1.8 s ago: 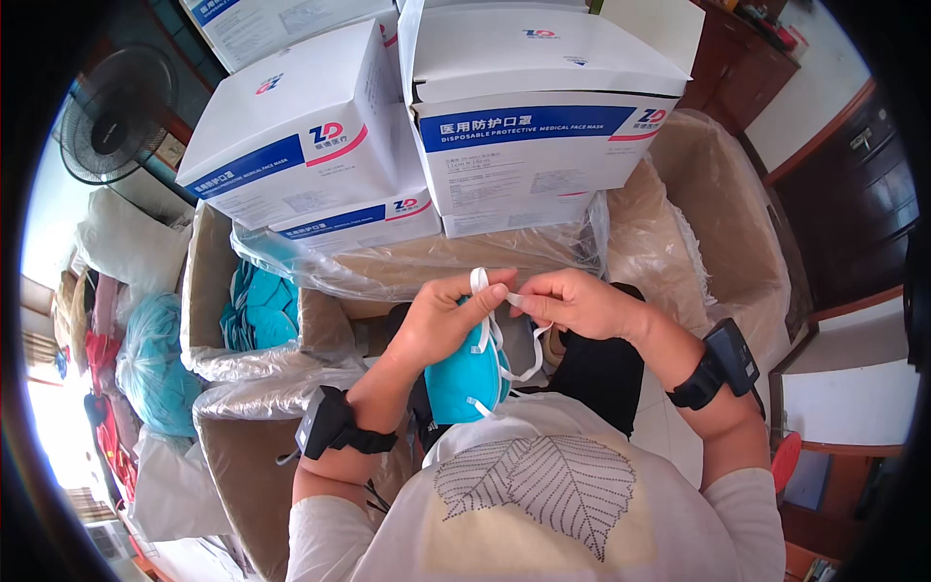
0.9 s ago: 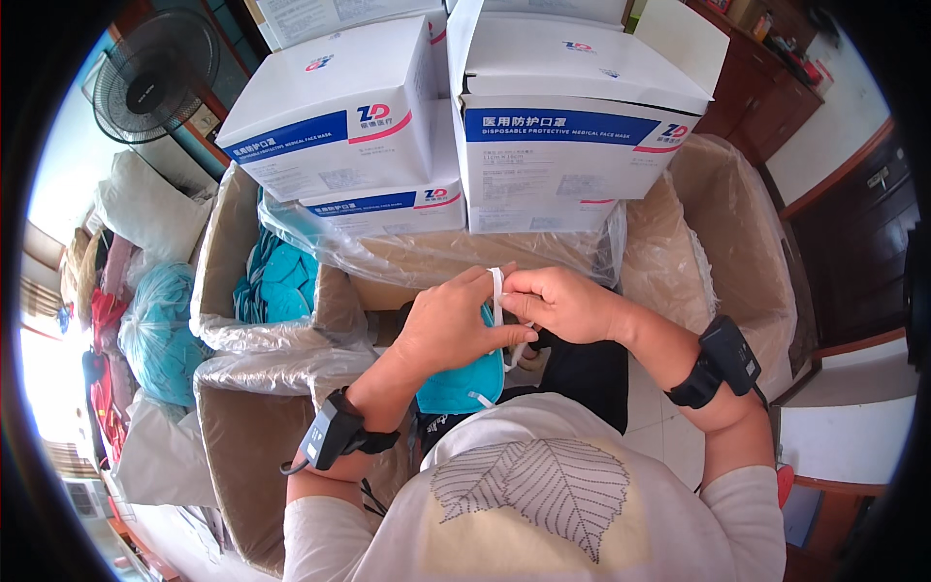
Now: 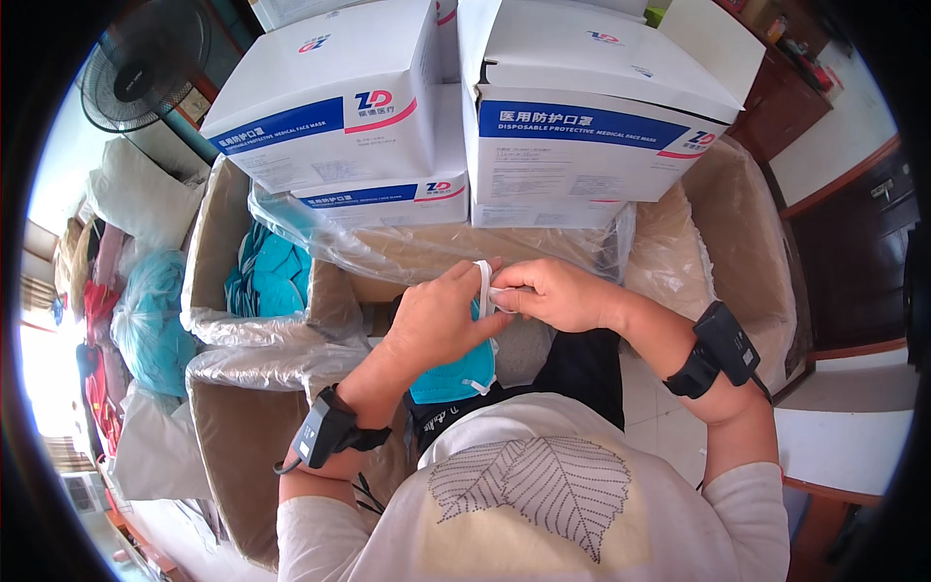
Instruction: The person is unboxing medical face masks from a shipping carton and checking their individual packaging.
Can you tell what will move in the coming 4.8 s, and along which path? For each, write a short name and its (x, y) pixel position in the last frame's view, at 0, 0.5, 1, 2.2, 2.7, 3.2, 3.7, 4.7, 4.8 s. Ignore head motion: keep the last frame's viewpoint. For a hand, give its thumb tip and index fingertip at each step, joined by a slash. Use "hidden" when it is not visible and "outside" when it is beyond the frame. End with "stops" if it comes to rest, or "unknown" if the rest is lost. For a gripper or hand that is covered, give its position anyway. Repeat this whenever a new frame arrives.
teal folded face masks with white straps: (452, 374) (451, 377) (452, 378) (447, 402) (442, 410) (457, 398) (448, 393) (474, 394) (496, 384)
left hand: (507, 320)/(496, 263) (502, 318)/(488, 263) (505, 318)/(490, 263) (496, 339)/(485, 323) (492, 345)/(480, 329) (510, 337)/(495, 322) (492, 323)/(472, 312) (500, 328)/(503, 340) (489, 314)/(508, 322)
right hand: (498, 300)/(500, 306) (493, 300)/(496, 310) (495, 302)/(491, 309) (503, 336)/(497, 331) (497, 342)/(491, 336) (516, 332)/(506, 330) (503, 319)/(505, 317) (535, 308)/(531, 313) (524, 321)/(520, 321)

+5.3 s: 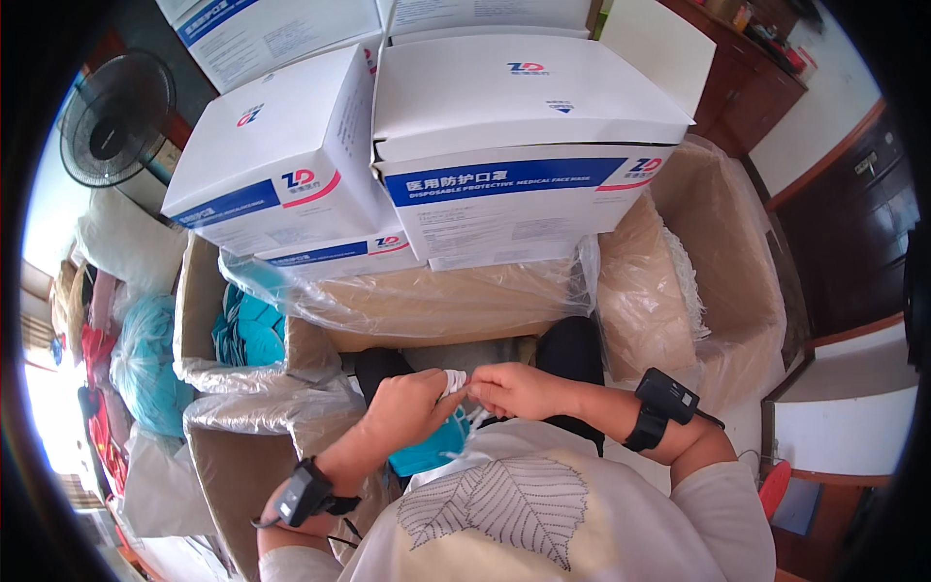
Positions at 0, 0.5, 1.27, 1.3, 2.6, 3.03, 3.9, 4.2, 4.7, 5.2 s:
teal folded face masks with white straps: (432, 444) (455, 446) (445, 423) (444, 428) (338, 391) (324, 397) (317, 387) (320, 394) (326, 401) (404, 436)
left hand: (465, 397)/(450, 390) (469, 392)/(482, 392) (461, 377)/(451, 374) (466, 388)/(451, 387) (314, 285)/(344, 290) (307, 286)/(334, 291) (302, 295)/(324, 299) (306, 302)/(331, 305) (314, 313)/(338, 316) (404, 361)/(411, 352)
right hand: (473, 387)/(476, 398) (468, 372)/(468, 390) (470, 384)/(479, 379) (474, 389)/(483, 383) (437, 342)/(428, 350) (420, 399)/(398, 381) (402, 376)/(398, 369) (405, 340)/(403, 358) (406, 362)/(397, 365) (430, 370)/(424, 361)

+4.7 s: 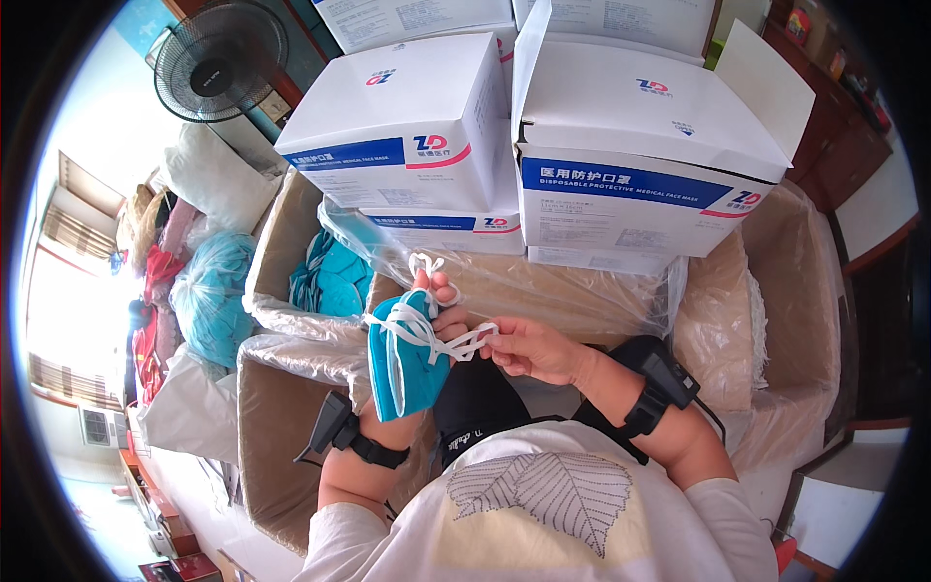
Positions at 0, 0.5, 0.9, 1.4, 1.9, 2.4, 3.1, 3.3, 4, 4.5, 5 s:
teal folded face masks with white straps: (406, 358) (469, 410) (505, 412) (495, 413) (492, 419) (515, 424) (507, 424) (507, 424) (496, 432) (476, 457) (428, 486)
left hand: (417, 273)/(441, 280) (489, 339)/(496, 332) (532, 349)/(531, 342) (516, 354)/(514, 351) (518, 356)/(517, 357) (538, 359)/(550, 363) (526, 356)/(526, 375) (528, 358)/(528, 379) (540, 386)/(522, 388) (531, 435)/(517, 437) (515, 480)/(499, 474)
right hand: (490, 339)/(481, 341) (512, 352)/(508, 343) (527, 354)/(526, 338) (544, 348)/(536, 354) (534, 350)/(531, 349) (539, 348)/(531, 345) (538, 342)/(531, 346) (533, 348)/(529, 352) (532, 392)/(524, 385) (564, 435)/(570, 439) (622, 460)/(628, 472)

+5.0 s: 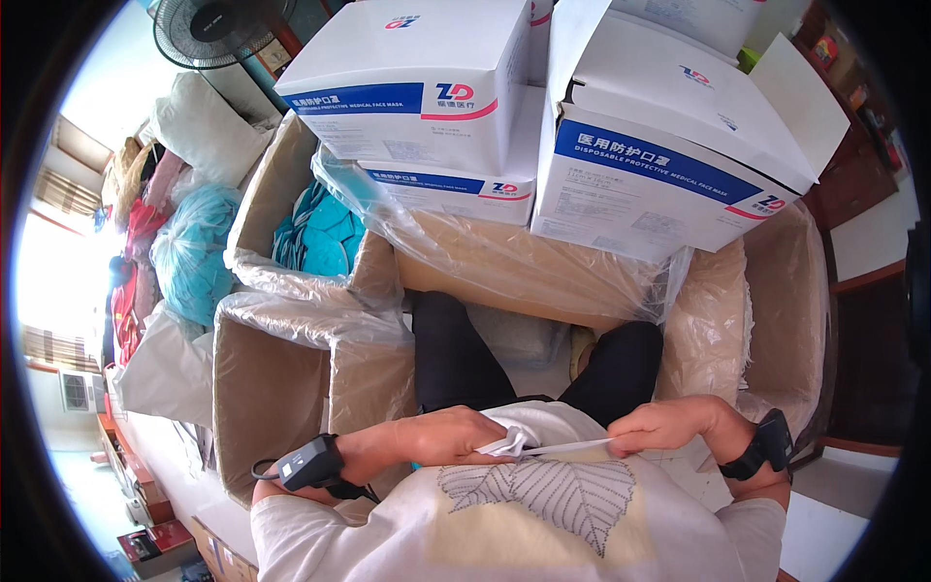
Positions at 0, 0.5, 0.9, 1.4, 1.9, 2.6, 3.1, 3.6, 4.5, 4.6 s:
teal folded face masks with white straps: (416, 466) (447, 415) (450, 401) (487, 393) (488, 390) (494, 373) (501, 363) (518, 291) (497, 314) (494, 316)
left hand: (510, 463)/(492, 455) (460, 357)/(473, 339) (469, 336)/(477, 328) (511, 316)/(518, 281) (521, 322)/(512, 255) (507, 302)/(513, 324) (529, 286)/(526, 292) (528, 234)/(517, 253) (481, 238)/(488, 259) (484, 241)/(486, 259)
right hand: (617, 449)/(620, 461) (555, 336)/(549, 341) (555, 325)/(546, 327) (531, 365)/(499, 315) (516, 371)/(500, 341) (517, 365)/(528, 357) (505, 280)/(518, 321) (495, 320)/(507, 359) (568, 283)/(561, 299) (563, 296)/(561, 309)

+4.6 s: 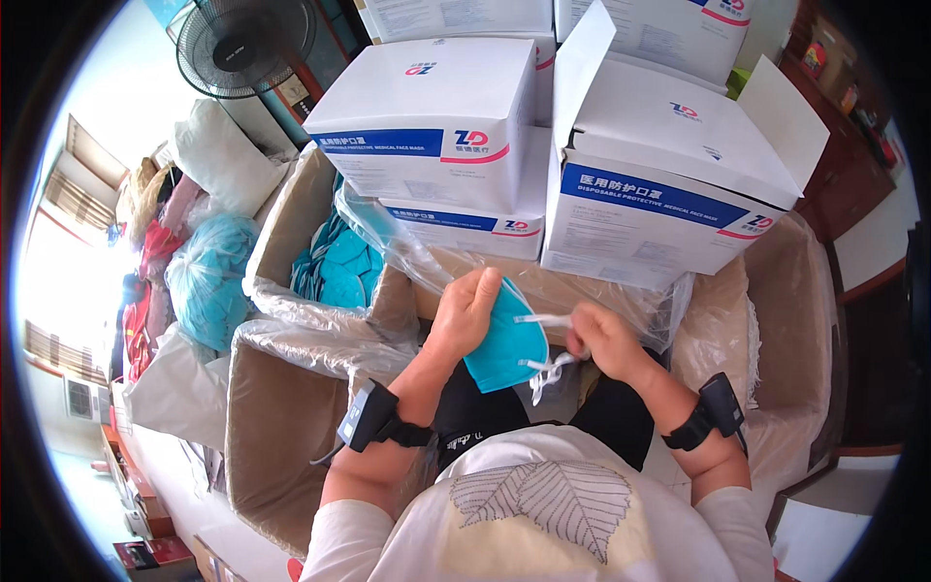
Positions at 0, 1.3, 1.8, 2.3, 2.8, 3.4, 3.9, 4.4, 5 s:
teal folded face masks with white straps: (506, 340) (498, 299) (522, 329) (508, 317) (482, 345) (491, 360) (499, 286) (530, 287) (514, 339)
left hand: (497, 271)/(499, 288) (505, 233)/(497, 253) (525, 265)/(518, 280) (502, 271)/(503, 275) (507, 286)/(500, 284) (522, 288)/(509, 311) (499, 228)/(487, 258) (538, 222)/(521, 246) (505, 245)/(511, 282)
right hand: (570, 320)/(569, 333) (517, 294)/(527, 353) (599, 235)/(594, 282) (565, 306)/(551, 303) (528, 348)/(516, 317) (548, 358)/(554, 370) (440, 341)/(443, 349) (479, 331)/(498, 365) (596, 265)/(555, 267)

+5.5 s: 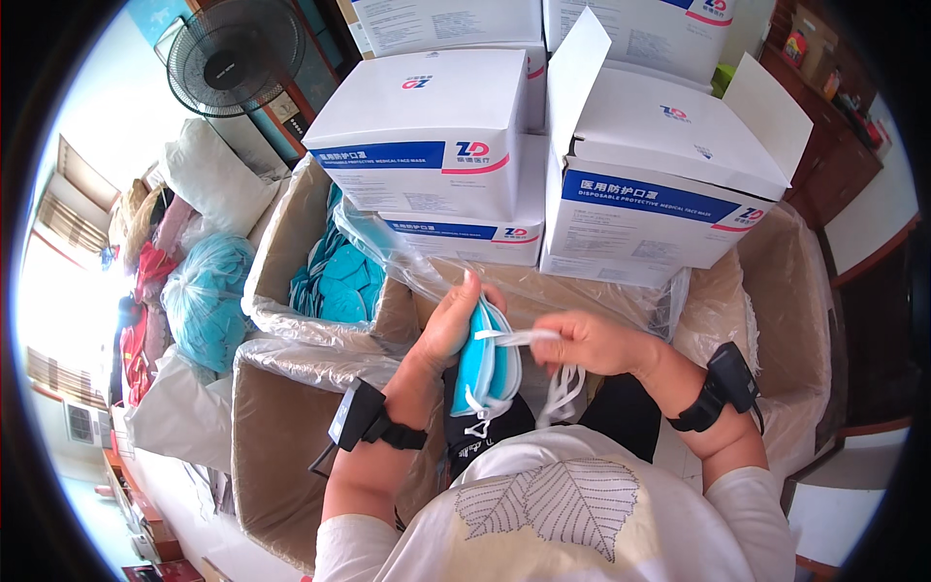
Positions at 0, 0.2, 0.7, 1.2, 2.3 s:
teal folded face masks with white straps: (486, 361) (482, 372) (466, 281) (387, 295) (466, 275)
left hand: (472, 270)/(504, 314) (497, 278)/(516, 311) (466, 227)/(452, 257) (344, 227)/(368, 255) (423, 223)/(422, 243)
right hand: (533, 360)/(527, 369) (523, 339)/(520, 334) (410, 309)/(429, 342) (584, 244)/(579, 292) (423, 366)/(422, 391)

